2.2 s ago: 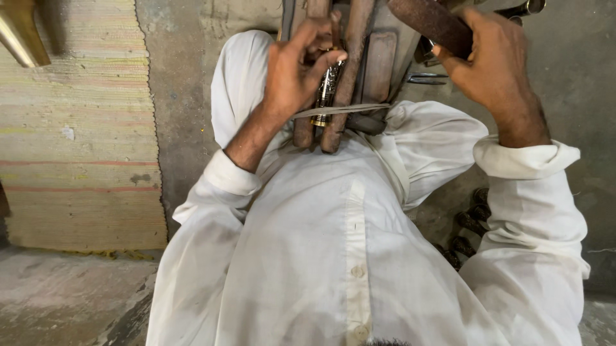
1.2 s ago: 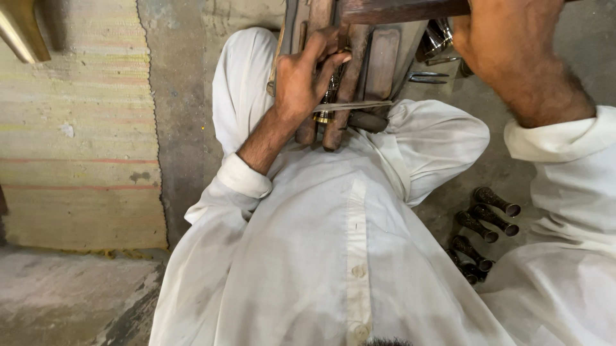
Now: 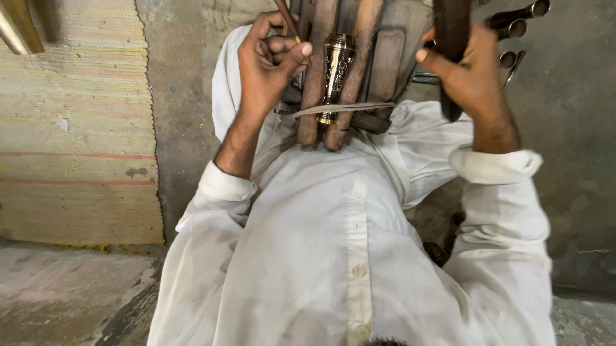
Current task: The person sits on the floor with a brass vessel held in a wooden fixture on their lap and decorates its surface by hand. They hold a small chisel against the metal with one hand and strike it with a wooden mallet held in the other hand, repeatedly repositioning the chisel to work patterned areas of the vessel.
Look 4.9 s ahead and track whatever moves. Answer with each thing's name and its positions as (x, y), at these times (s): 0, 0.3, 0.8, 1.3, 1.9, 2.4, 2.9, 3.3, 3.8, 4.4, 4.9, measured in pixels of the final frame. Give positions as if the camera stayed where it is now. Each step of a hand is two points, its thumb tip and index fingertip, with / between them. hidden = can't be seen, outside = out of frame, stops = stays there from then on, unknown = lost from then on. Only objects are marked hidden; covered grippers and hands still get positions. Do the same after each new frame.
small chisel with brown handle: (288, 19) (330, 32) (368, 58) (373, 55) (377, 57) (377, 58) (379, 60) (378, 61) (380, 64) (363, 46) (360, 44)
dark wooden mallet stick: (452, 48) (412, 83) (431, 70) (447, 75) (477, 58) (454, 78) (458, 80) (472, 72) (459, 88) (429, 108) (433, 79)
left hand: (309, 46)/(296, 20) (330, 65)/(328, 34) (351, 77)/(364, 51) (356, 77)/(368, 49) (360, 77)/(373, 48) (361, 80)/(373, 52) (359, 81)/(374, 53) (359, 81)/(374, 53) (360, 84)/(376, 57) (352, 68)/(361, 36) (350, 67)/(356, 33)
right hand: (415, 53)/(424, 41) (389, 87)/(392, 67) (412, 90)/(428, 75) (442, 83)/(456, 62) (445, 86)/(462, 63) (448, 85)/(463, 70) (452, 87)/(467, 70) (451, 87)/(468, 70) (453, 94)/(468, 78) (414, 106)/(410, 96) (413, 102)/(426, 88)

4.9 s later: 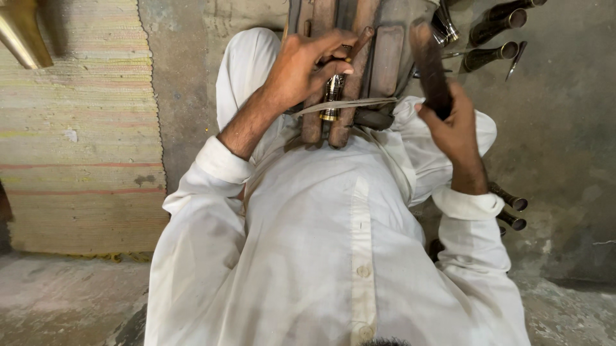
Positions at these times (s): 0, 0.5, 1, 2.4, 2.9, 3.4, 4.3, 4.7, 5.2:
small chisel with brown handle: (359, 45) (363, 36) (361, 31) (343, 30) (347, 32) (315, 22) (369, 41) (369, 43) (372, 45)
dark wooden mallet stick: (433, 77) (455, 37) (474, 14) outside outside (463, 10) (474, 26) (465, 42) (471, 34)
left hand: (349, 68)/(355, 35) (352, 59)/(360, 26) (352, 60)/(354, 27) (348, 55)/(338, 23) (350, 58)/(341, 25) (333, 41)/(319, 15) (357, 64)/(363, 32) stops
right hand: (415, 100)/(427, 86) (451, 49)/(461, 25) (478, 37)/(476, 12) (459, 5)/outside (478, 5)/outside (463, 36)/(468, 5) (457, 42)/(467, 29) (470, 48)/(478, 35) (478, 56)/(485, 33)

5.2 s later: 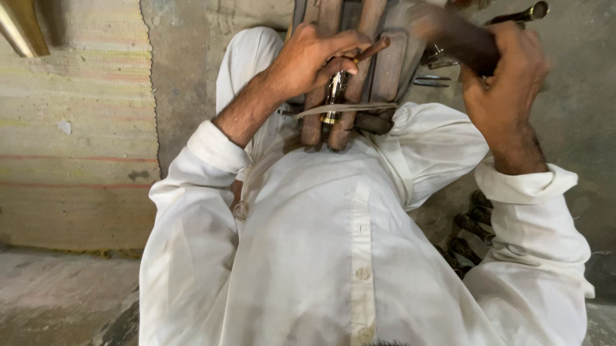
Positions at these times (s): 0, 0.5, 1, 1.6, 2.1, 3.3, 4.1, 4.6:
small chisel with brown handle: (372, 50) (369, 44) (345, 21) (351, 32) (349, 29) (358, 31) stops
dark wooden mallet stick: (470, 43) (491, 39) (451, 51) (437, 35) (465, 11) (464, 16) (466, 21) (479, 17)
left hand: (360, 69)/(367, 40) (359, 65)/(367, 34) (347, 47)/(343, 10) (349, 57)/(343, 25) (346, 55)/(340, 24) (353, 55)/(349, 24) stops
right hand: (476, 65)/(483, 43) (481, 61)/(495, 43) (436, 81)/(451, 65) (429, 53)/(444, 36) (458, 27)/(472, 16) (484, 30)/(490, 13) (457, 34)/(470, 20) (487, 37)/(495, 23)

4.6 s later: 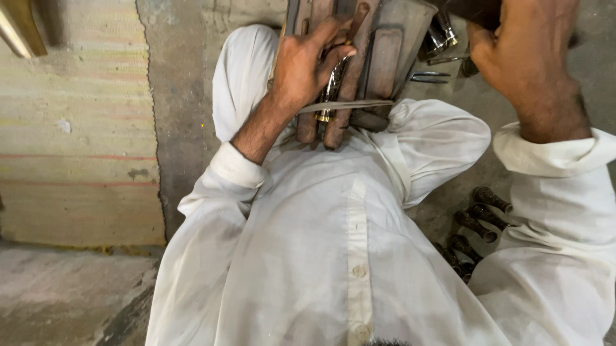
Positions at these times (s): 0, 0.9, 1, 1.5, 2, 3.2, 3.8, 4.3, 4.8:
small chisel with brown handle: (357, 22) (332, 23) (322, 29) (343, 42) (342, 44) (344, 46) (332, 45) (356, 53) (356, 50)
dark wooden mallet stick: (481, 12) (439, 30) (418, 41) (430, 41) (463, 15) (440, 15) (456, 23) (475, 31) (459, 26)
left hand: (353, 48)/(347, 16) (341, 49)/(334, 20) (335, 54)/(326, 24) (344, 65)/(339, 34) (342, 68)/(335, 37) (341, 71)/(335, 43) (341, 67)/(329, 36) (350, 76)/(350, 47) (348, 73)/(348, 41)
right hand: (489, 32)/(497, 17) (429, 56)/(442, 38) (406, 71)/(423, 56) (425, 61)/(441, 47) (452, 27)/(461, 15) (446, 19)/(455, 15) (472, 40)/(482, 21) (454, 52)/(457, 30) (458, 39)/(464, 17)

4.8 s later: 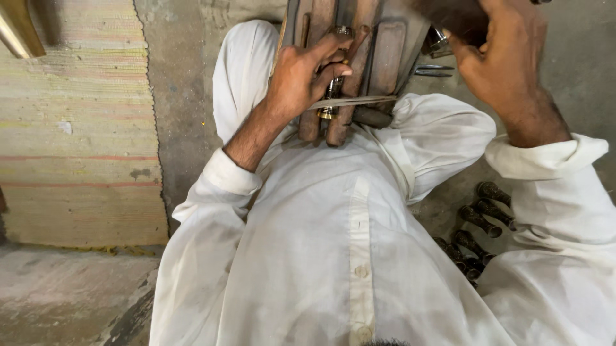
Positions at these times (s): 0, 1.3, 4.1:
small chisel with brown handle: (357, 44) (351, 44) (286, 36)
dark wooden mallet stick: (462, 17) (476, 36) (379, 4)
left hand: (349, 68)/(349, 35) (348, 67)/(344, 37) (309, 57)/(295, 37)
right hand: (461, 30)/(467, 7) (469, 48)/(470, 29) (335, 25)/(364, 2)

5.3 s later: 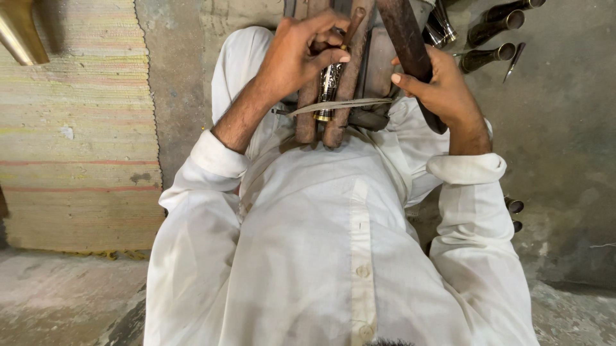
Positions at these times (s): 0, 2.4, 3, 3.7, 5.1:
small chisel with brown handle: (352, 29) (325, 37) (279, 36) (315, 6) (353, 10)
dark wooden mallet stick: (410, 50) hidden (385, 68) (407, 81) (473, 42)
left hand: (347, 55)/(346, 24) (334, 57)/(320, 32) (297, 55)/(281, 33) (323, 35)/(312, 3) (351, 37)/(351, 2)

